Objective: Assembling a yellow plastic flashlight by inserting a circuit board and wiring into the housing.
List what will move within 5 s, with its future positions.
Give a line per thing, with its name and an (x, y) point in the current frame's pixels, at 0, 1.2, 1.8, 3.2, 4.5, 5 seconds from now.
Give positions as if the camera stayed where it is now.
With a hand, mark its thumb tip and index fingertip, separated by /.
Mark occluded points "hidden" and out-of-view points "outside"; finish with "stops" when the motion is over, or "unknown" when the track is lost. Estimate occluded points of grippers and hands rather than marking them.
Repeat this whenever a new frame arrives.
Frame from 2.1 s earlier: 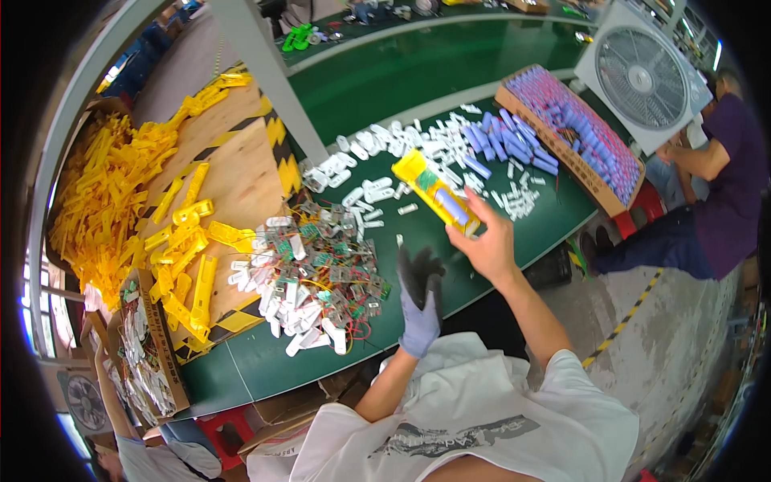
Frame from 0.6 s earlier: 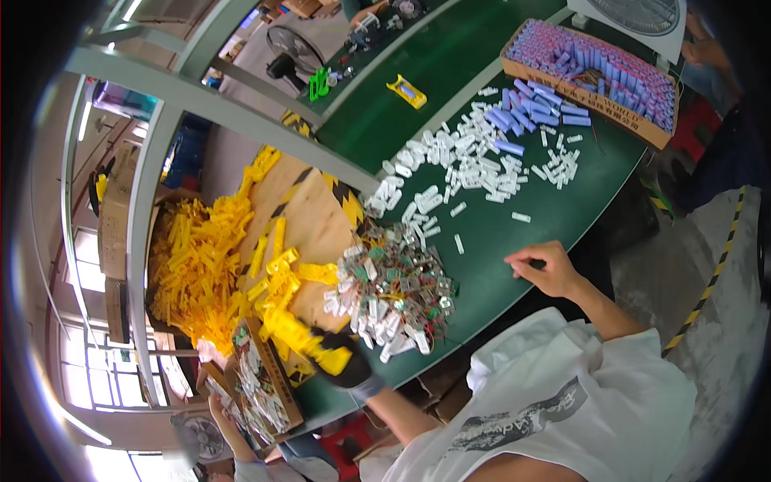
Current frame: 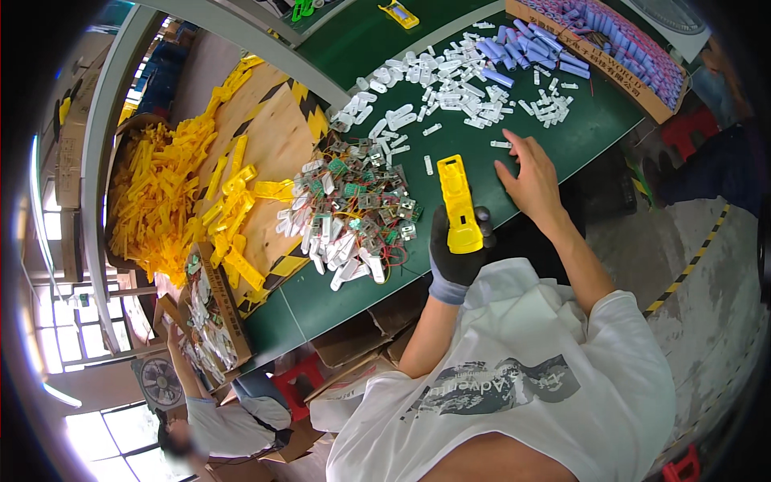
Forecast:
yellow flashlight housing: (458, 205) (418, 210) (448, 213) (413, 221) (418, 214) (421, 212)
green circuit board with wires: hidden hidden hidden (382, 150) (440, 116) (490, 90)
left hand: (436, 209)/(469, 190) (447, 221)/(429, 198) (458, 235)/(441, 208) (436, 223)/(427, 201) (432, 217)/(431, 188) (437, 216)/(434, 185)
right hand: (501, 164)/(505, 144) (465, 199)/(461, 196) (499, 86)/(505, 72) (381, 146)/(380, 142) (444, 101)/(443, 100) (495, 79)/(493, 80)

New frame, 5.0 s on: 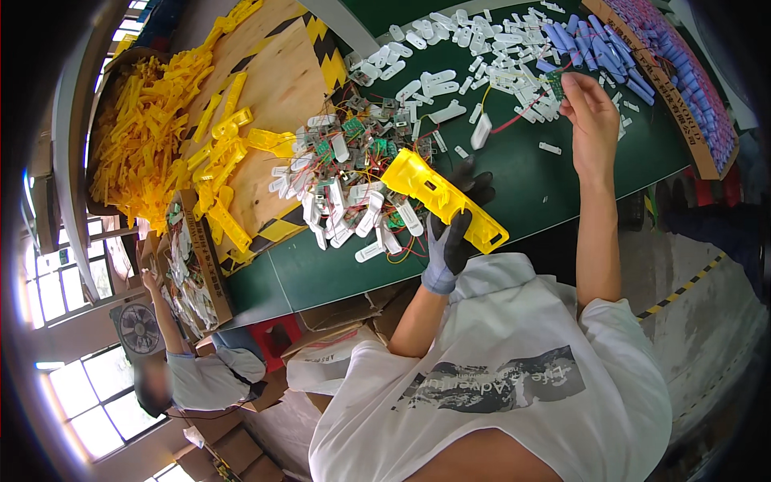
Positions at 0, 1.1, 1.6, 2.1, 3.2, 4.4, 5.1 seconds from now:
yellow flashlight housing: (443, 201) (455, 179) (456, 208) (436, 170) (498, 171) (516, 190) (508, 197)
green circuit board with wires: (555, 87) (543, 200) (539, 203) (538, 212) (510, 160) (524, 173) (511, 176)
left hand: (464, 215)/(464, 173) (471, 193)/(453, 181) (477, 192)/(464, 151) (466, 184)/(447, 158) (497, 197)/(483, 151) (492, 179)/(509, 176) (497, 179)/(499, 184)
right hand: (566, 78)/(560, 77) (529, 197)/(525, 199) (509, 206)/(512, 175) (516, 204)/(531, 152) (521, 149)/(523, 168) (530, 157)/(537, 174) (527, 164)/(528, 177)

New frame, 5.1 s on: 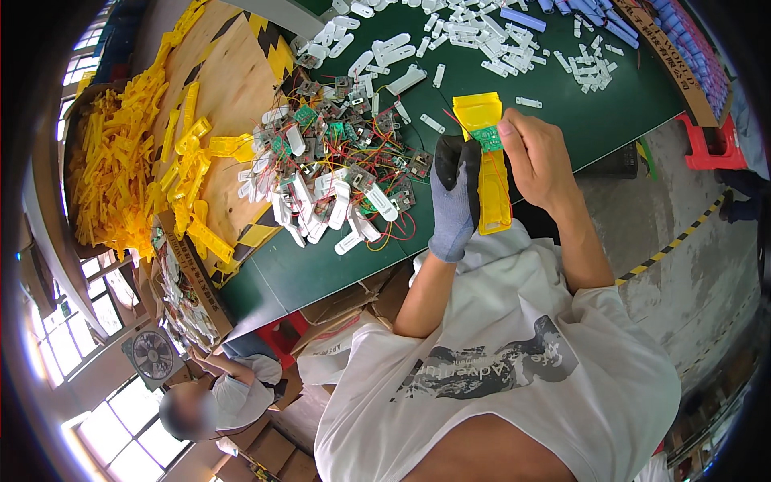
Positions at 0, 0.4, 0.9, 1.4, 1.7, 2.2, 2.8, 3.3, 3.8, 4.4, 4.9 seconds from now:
yellow flashlight housing: (487, 163) (480, 162) (484, 165) (462, 132) (498, 152) (509, 172) (503, 166) (506, 167) (510, 167) (509, 171) (501, 167)
green circuit board with wires: (487, 139) (480, 139) (484, 145) (449, 126) hidden hidden hidden hidden hidden hidden hidden
small white plastic strip: (529, 102) (529, 102) (529, 102) (529, 102) (529, 102) (529, 102) (526, 104) (537, 100) (545, 130) hidden hidden
left hand: (472, 144)/(475, 149) (465, 145)/(470, 151) (469, 153)/(471, 156) (434, 163)/(423, 144) (501, 173)/(509, 129) (500, 195)/(500, 175) (495, 184)/(492, 170) (495, 184)/(493, 171) (499, 184)/(495, 170) (502, 187)/(497, 172) (491, 183)/(487, 170)
right hand: (502, 124)/(506, 138) (491, 128)/(501, 139) (496, 134)/(506, 144) (493, 172)/(501, 123) (515, 175)/(511, 133) (533, 189)/(525, 152) (542, 111)/(550, 99) (550, 112)/(554, 106) (560, 125)/(557, 121) (549, 151)/(548, 145) (542, 142)/(534, 133)

